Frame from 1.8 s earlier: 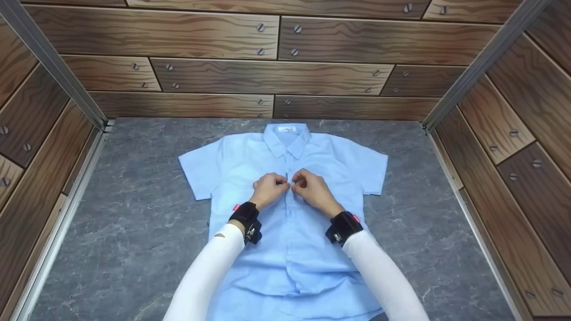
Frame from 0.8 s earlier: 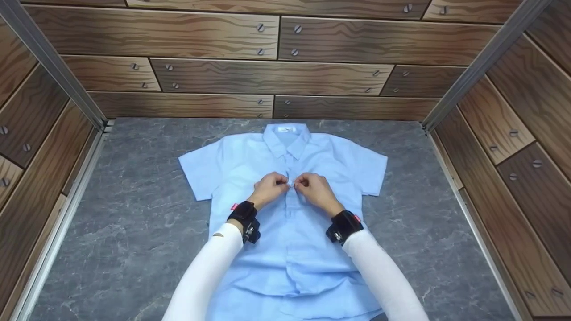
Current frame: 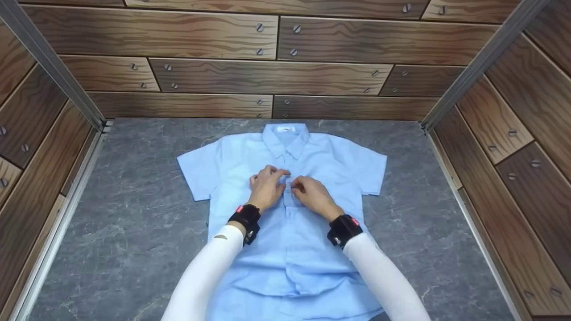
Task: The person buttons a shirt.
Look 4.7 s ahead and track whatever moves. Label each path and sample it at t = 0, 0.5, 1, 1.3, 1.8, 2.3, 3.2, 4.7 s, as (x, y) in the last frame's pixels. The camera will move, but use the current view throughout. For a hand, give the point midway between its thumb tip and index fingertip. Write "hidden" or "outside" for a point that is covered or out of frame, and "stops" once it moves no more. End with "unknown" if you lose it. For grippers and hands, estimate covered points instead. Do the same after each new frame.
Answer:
left hand: (295, 185) (296, 184) (294, 178) (294, 177) (290, 196) unknown
right hand: (301, 193) (293, 207) (292, 217) (292, 219) (309, 196) (309, 190) (298, 200) (304, 201)

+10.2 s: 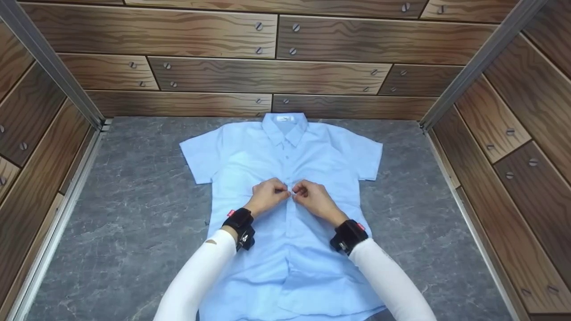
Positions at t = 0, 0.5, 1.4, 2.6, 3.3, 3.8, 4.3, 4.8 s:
left hand: (298, 197) (297, 193) (294, 198) (297, 184) (244, 195) (231, 205) (233, 213) (232, 192)
right hand: (303, 198) (302, 196) (300, 199) (299, 195) (328, 197) (364, 207) (368, 208) (369, 193)

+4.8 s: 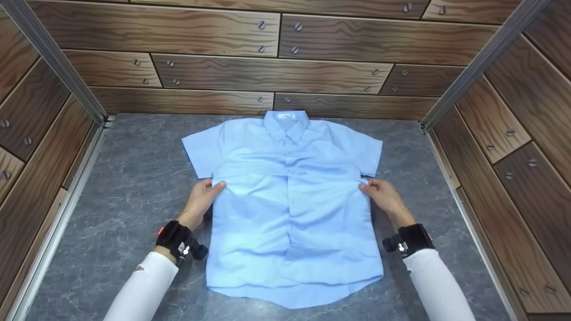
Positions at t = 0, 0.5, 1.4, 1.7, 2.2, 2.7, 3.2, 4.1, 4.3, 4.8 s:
light blue short-sleeved shirt: (289, 196) (290, 189) (288, 182) (287, 180) (286, 181) (286, 181) (286, 180) (286, 177) (286, 178) (287, 183)
left hand: (234, 189) (229, 183) (233, 162) (234, 162) (249, 172) (288, 219) (288, 214) (289, 222) (288, 228) (284, 250)
right hand: (369, 191) (374, 183) (364, 166) (359, 166) (347, 166) (304, 226) (303, 230) (317, 211) (322, 224) (309, 211)

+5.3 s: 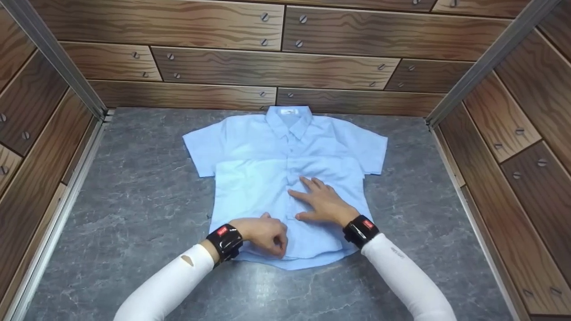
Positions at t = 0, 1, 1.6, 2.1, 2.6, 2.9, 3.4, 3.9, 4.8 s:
light blue short-sleeved shirt: (289, 183) (290, 184) (290, 189) (290, 197) stops
left hand: (290, 253) (299, 191) (299, 199) (300, 211) (299, 204) (294, 199) (298, 196) (295, 192) (298, 197)
right hand: (301, 207) (302, 219) (304, 230) (306, 218) (300, 206) (308, 205) (307, 200) (300, 196) (302, 196)

